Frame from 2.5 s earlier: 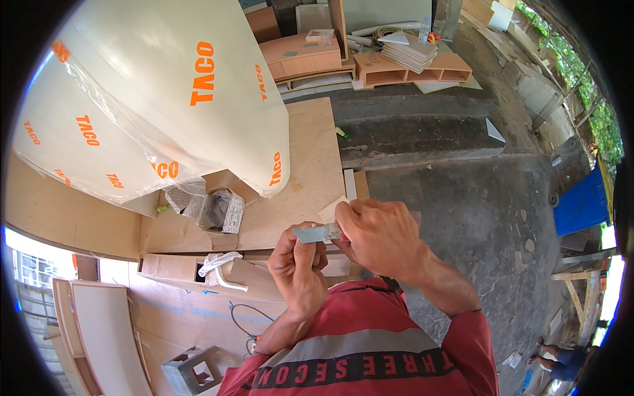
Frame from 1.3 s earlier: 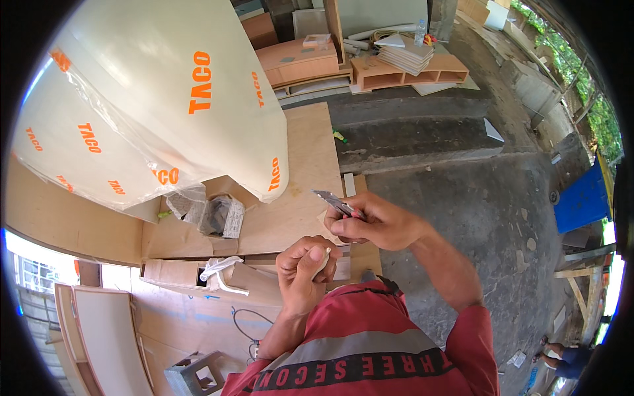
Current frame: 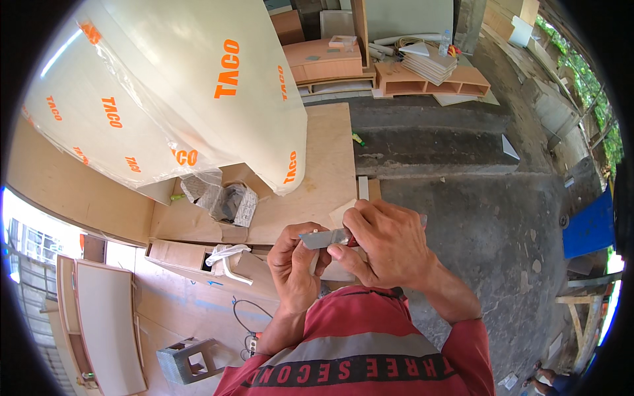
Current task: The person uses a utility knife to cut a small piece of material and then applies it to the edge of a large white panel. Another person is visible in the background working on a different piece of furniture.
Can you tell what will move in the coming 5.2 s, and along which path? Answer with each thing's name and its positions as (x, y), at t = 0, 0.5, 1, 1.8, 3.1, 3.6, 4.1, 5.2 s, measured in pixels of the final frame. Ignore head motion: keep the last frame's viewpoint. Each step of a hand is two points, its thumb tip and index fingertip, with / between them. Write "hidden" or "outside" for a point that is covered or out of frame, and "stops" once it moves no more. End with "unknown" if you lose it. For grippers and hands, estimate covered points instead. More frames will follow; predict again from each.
red utility knife: (342, 237) (341, 234) (387, 177) (333, 233) (339, 200) (312, 204) (314, 210) (314, 210)
small pale wooden stick: (314, 261) (315, 258) (301, 252) (309, 254) (312, 247) (260, 319) (191, 343) (155, 358)
left hand: (304, 238)/(317, 236) (304, 237)/(317, 232) (290, 241)/(303, 235) (299, 235)/(310, 233) (311, 250)/(314, 238) (241, 316)/(244, 309) (181, 343)/(182, 340) (149, 365)/(149, 362)
right hand: (329, 253)/(355, 231) (329, 249)/(354, 228) (372, 188)/(387, 190) (323, 249)/(342, 226) (336, 211)/(341, 204) (319, 210)/(317, 201) (263, 252)/(263, 239) (162, 196)/(164, 192)

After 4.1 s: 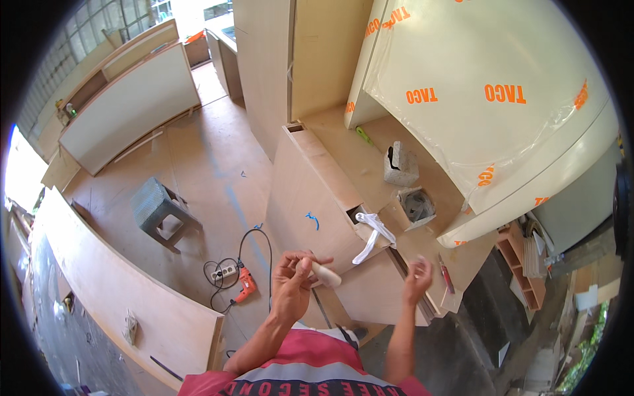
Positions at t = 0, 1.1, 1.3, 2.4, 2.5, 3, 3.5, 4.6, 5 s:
small pale wooden stick: (325, 274) (185, 201) (190, 180) (231, 131) (230, 130) (233, 132) (233, 132) (241, 134) (244, 131)
left hand: (307, 260)/(311, 258) (169, 197)/(171, 195) (176, 175)/(178, 175) (222, 121)/(223, 122) (222, 121)/(223, 121) (224, 123)/(225, 123) (224, 122)/(225, 123) (233, 123)/(234, 125) (238, 118)/(239, 122)
right hand: (411, 264)/(420, 257) (362, 119)/(365, 119) (365, 114)/(368, 114) (355, 127)/(359, 127) (355, 128)/(360, 128) (358, 127)/(360, 129) (353, 111)/(356, 111) (352, 87)/(360, 79) (377, 106)/(377, 107)

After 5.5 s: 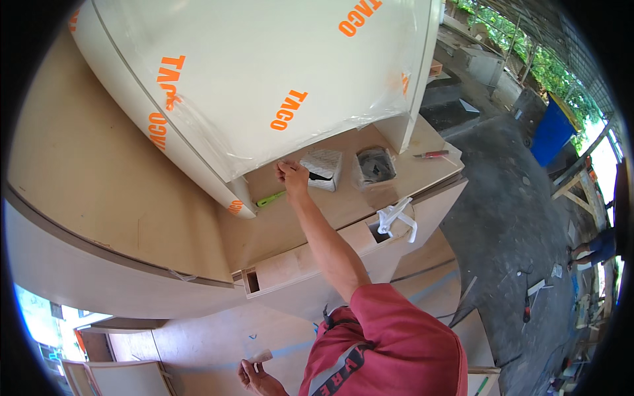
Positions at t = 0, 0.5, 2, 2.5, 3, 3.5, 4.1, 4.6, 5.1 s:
small pale wooden stick: (260, 357) (266, 364) (390, 263) (393, 254) (394, 247) (400, 237) (402, 259) (427, 179) (423, 165)
left hand: (243, 364)/(244, 361) (249, 369)/(250, 366) (379, 272)/(376, 269) (381, 263)/(379, 260) (382, 253)/(380, 250) (392, 243)/(387, 241) (393, 267)/(391, 264) (425, 170)/(419, 167) (394, 131)/(393, 136)
right hand: (279, 160)/(279, 162) (382, 171)/(383, 170) (404, 131)/(407, 128) (407, 135)/(410, 137) (410, 144)/(410, 142) (401, 128)/(399, 127) (393, 123)/(388, 122) (421, 192)/(416, 188) (417, 166)/(417, 165)

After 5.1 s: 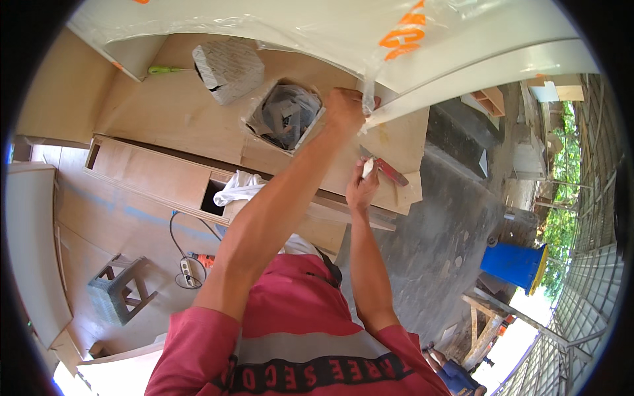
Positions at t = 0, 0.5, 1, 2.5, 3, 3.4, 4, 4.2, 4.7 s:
left hand: (372, 104)/(366, 106) (369, 106)/(367, 110) (364, 105)/(366, 98) (373, 110)/(376, 101) (372, 106)/(372, 101) (378, 111)/(380, 100) (380, 101)/(378, 102) (384, 105)/(384, 99) (387, 101)/(385, 98)

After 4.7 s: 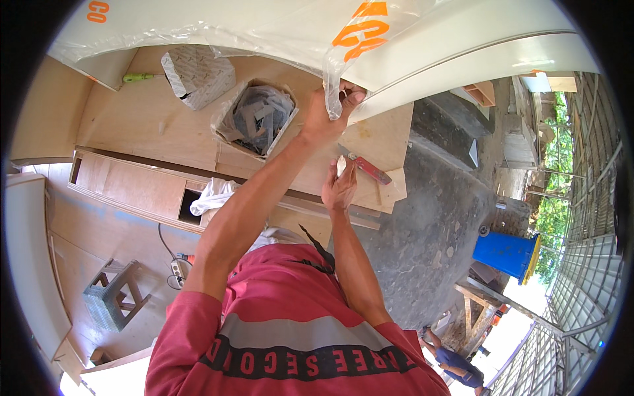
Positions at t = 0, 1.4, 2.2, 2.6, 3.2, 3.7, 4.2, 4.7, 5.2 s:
left hand: (363, 95)/(361, 92) (343, 108)/(348, 98) (332, 103)/(333, 102) (345, 108)/(344, 107) (339, 97)/(340, 94) (341, 110)/(337, 107) (335, 108)/(333, 105) (328, 110)/(330, 106) (333, 116)/(332, 111)

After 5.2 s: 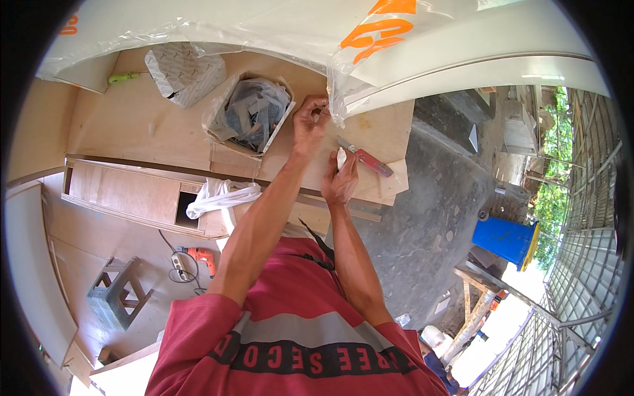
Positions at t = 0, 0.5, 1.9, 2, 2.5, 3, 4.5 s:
left hand: (332, 107)/(331, 101) (323, 96)/(324, 91) (327, 112)/(324, 108) (326, 112)/(324, 108) (318, 110)/(321, 102) (318, 114)/(320, 110) (319, 112)/(317, 102)

